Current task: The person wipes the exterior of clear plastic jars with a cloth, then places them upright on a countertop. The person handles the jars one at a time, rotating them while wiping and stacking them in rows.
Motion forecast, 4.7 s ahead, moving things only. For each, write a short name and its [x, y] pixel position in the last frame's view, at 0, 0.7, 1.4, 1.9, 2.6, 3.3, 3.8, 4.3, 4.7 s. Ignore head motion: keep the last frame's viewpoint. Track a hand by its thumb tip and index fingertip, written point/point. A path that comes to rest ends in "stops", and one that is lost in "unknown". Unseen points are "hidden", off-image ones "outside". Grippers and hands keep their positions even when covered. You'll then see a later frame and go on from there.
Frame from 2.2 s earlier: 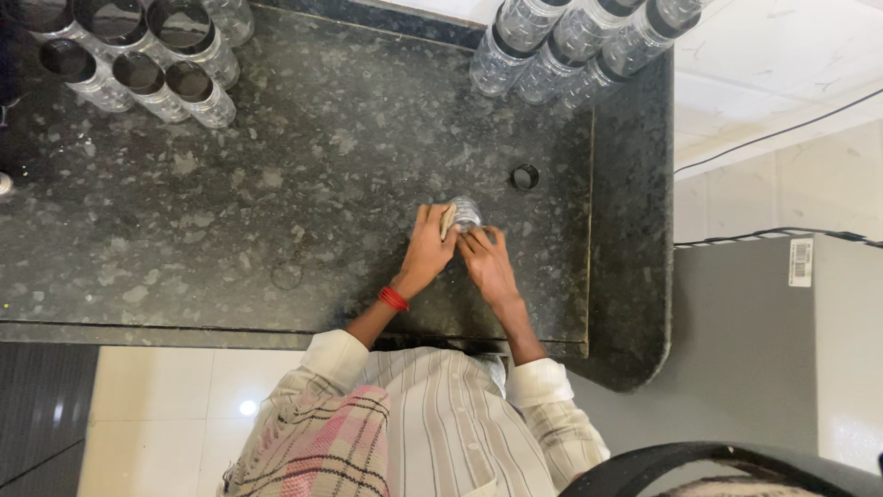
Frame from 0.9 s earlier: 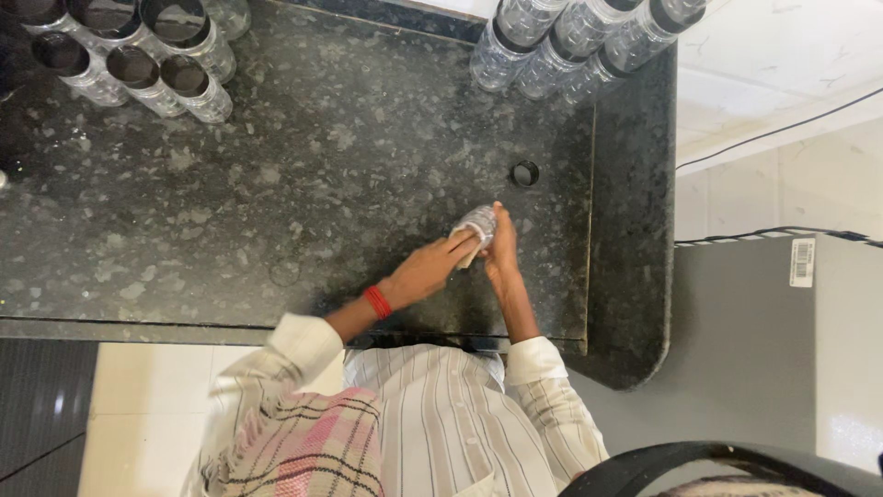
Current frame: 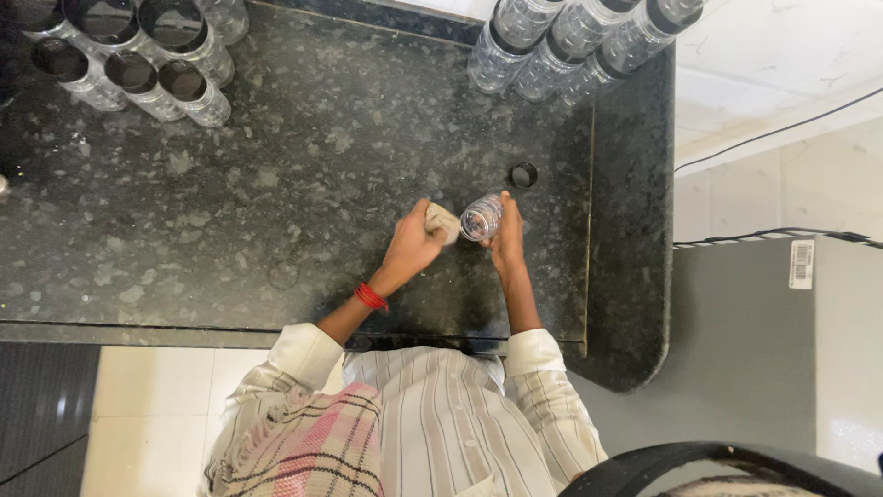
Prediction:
small clear plastic jar: [481, 218] [479, 218] [470, 222] [463, 218] [469, 207] [464, 226] [467, 228] [460, 227] [471, 210]
beige wiping cloth: [441, 221] [473, 231] [466, 227] [461, 224] [467, 213] [458, 232] [465, 233] [460, 230] [469, 215]
left hand: [442, 227]/[436, 200] [458, 251]/[472, 234] [443, 258]/[464, 236] [457, 253]/[472, 229] [469, 241]/[478, 229] [472, 254]/[472, 235] [474, 253]/[478, 239] [461, 259]/[472, 237] [468, 244]/[480, 221]
right hand: [506, 191]/[490, 201] [502, 196]/[483, 206] [491, 195]/[482, 208] [486, 192]/[479, 202] [500, 190]/[478, 183] [485, 196]/[467, 204] [492, 199]/[472, 205] [484, 199]/[467, 204] [502, 194]/[472, 207]

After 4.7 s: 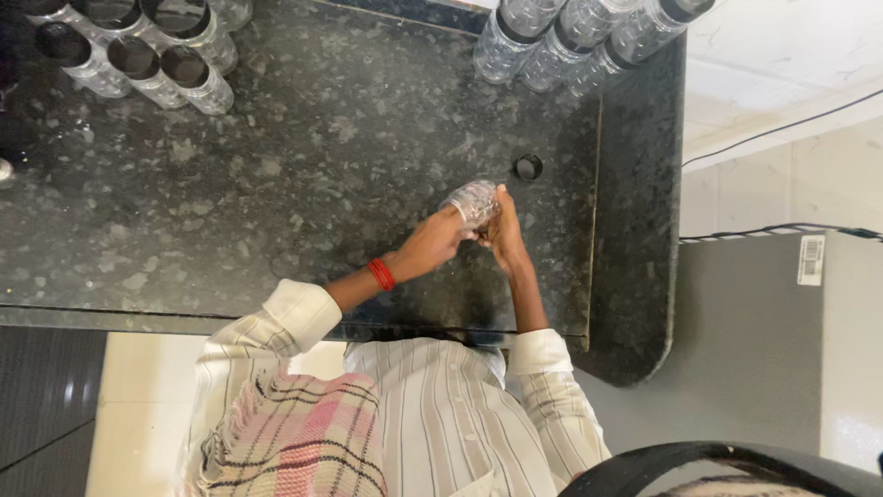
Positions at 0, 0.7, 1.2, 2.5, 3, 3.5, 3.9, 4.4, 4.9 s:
left hand: [471, 236]/[484, 214] [481, 240]/[485, 222] [478, 236]/[480, 217] [453, 246]/[462, 234] [458, 245]/[469, 226] [456, 254]/[472, 231] [485, 247]/[490, 232] [471, 246]/[479, 226] [467, 249]/[473, 235]
right hand: [506, 186]/[476, 199] [503, 196]/[478, 187] [499, 190]/[472, 174] [486, 188]/[467, 198] [489, 190]/[468, 198] [504, 190]/[473, 195] [498, 193]/[472, 194] [498, 185]/[471, 184] [495, 183]/[472, 191]

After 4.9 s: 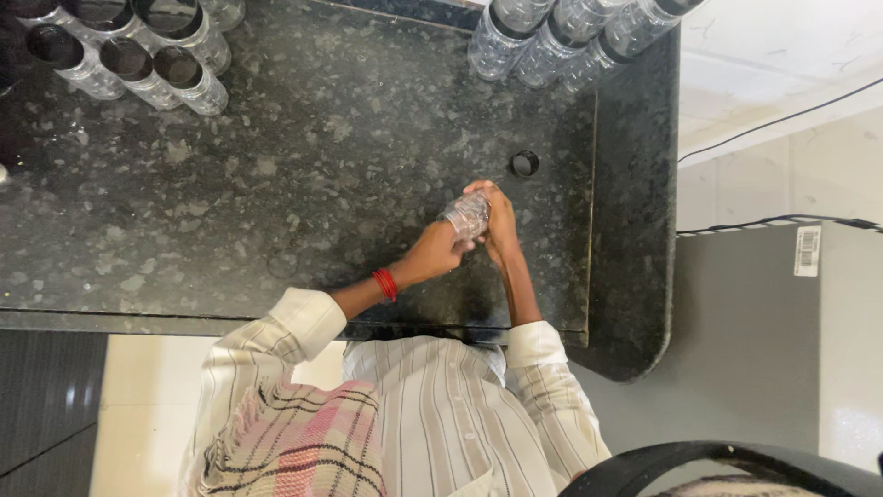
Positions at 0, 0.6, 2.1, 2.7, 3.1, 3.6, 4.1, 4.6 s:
left hand: [464, 249]/[470, 234] [446, 240]/[465, 226] [446, 248]/[456, 244] [451, 268]/[467, 238] [475, 244]/[479, 237] [478, 244]/[489, 226] [462, 261]/[472, 244] [457, 257]/[475, 238]
right hand: [491, 182]/[469, 191] [489, 191]/[469, 199] [485, 200]/[464, 204] [501, 196]/[482, 187] [486, 215]/[478, 195] [507, 189]/[478, 193] stops

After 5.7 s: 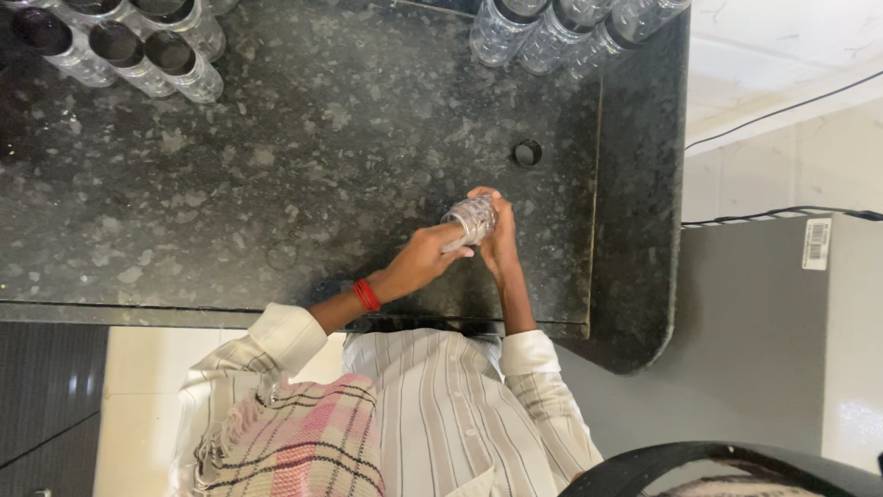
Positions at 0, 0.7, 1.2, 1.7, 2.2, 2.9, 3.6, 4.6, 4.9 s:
small clear plastic jar: [470, 221] [489, 225] [493, 219] [476, 144] [470, 140] outside outside outside outside
beige wiping cloth: [466, 228] [456, 244] [464, 237] [465, 169] hidden hidden hidden [495, 16] [496, 11]
small black lid: [526, 153] [526, 153] [526, 153] [526, 157] [534, 129] [546, 120] [601, 66] outside outside
left hand: [471, 254]/[471, 234] [476, 254]/[472, 193] [483, 248]/[480, 186] [475, 172]/[471, 118] [464, 163]/[472, 138] outside outside [512, 7]/outside outside
right hand: [498, 193]/[475, 194] [509, 195]/[478, 193] [511, 184]/[480, 175] [522, 180]/[527, 165] [529, 147]/[530, 139] [539, 138]/[543, 131] [588, 90]/[593, 84] outside outside

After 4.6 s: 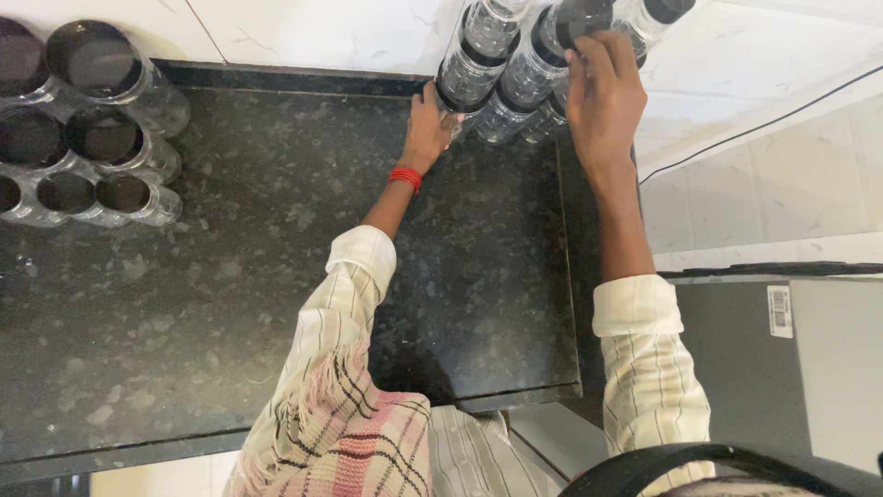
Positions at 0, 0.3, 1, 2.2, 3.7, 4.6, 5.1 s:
beige wiping cloth: [450, 124] [450, 122] [449, 123] [455, 90] [442, 117] [163, 133] hidden
small black lid: [584, 19] [559, 3] outside outside stops
large black lid: [94, 58] [94, 58] [94, 58] [94, 58] [94, 58] [94, 58] [134, 71]
left hand: [465, 115]/[431, 76] [464, 110]/[431, 67] [461, 113]/[432, 71] [466, 91]/[447, 45] [445, 116]/[423, 74] [177, 138]/[158, 120] [171, 103]/[162, 88]
right hand: [574, 53]/[579, 42] [564, 27]/[561, 6] [524, 14]/outside [485, 96]/[510, 61] [478, 126]/[495, 97] [367, 201]/[361, 194] [368, 209]/[360, 203]

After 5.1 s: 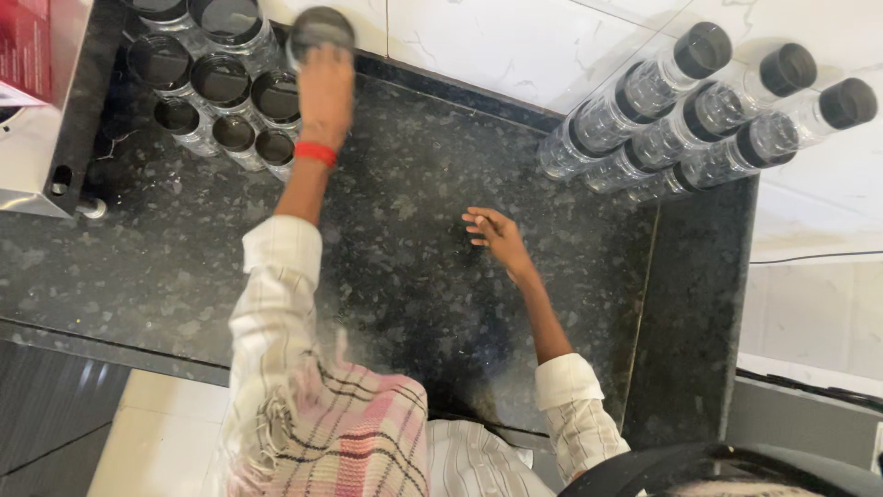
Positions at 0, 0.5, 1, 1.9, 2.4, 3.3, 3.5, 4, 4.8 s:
beige wiping cloth: hidden hidden hidden hidden [427, 222] [519, 293] [538, 315] [545, 315] [553, 306]
large clear plastic jar: [312, 69] [312, 69] [300, 36] [533, 286] [529, 307] [522, 294] [522, 290] [529, 287] [531, 278]
large black lid: [322, 36] [433, 186] [430, 187] [430, 187] [443, 202] [453, 226] stops
left hand: [340, 72]/[339, 57] [428, 214]/[431, 206] [329, 63]/[317, 42] [482, 270]/[517, 251] [436, 222]/[433, 214] [519, 312]/[537, 292] [531, 332]/[551, 309] [531, 329]/[554, 316] [540, 320]/[558, 305]
right hand: [478, 217]/[469, 209] [485, 227]/[477, 221] [498, 230]/[489, 223] [514, 297]/[523, 292] [562, 314]/[547, 306] [552, 303]/[537, 294] [552, 299]/[540, 292] [563, 294]/[549, 290] [570, 278]/[551, 277]

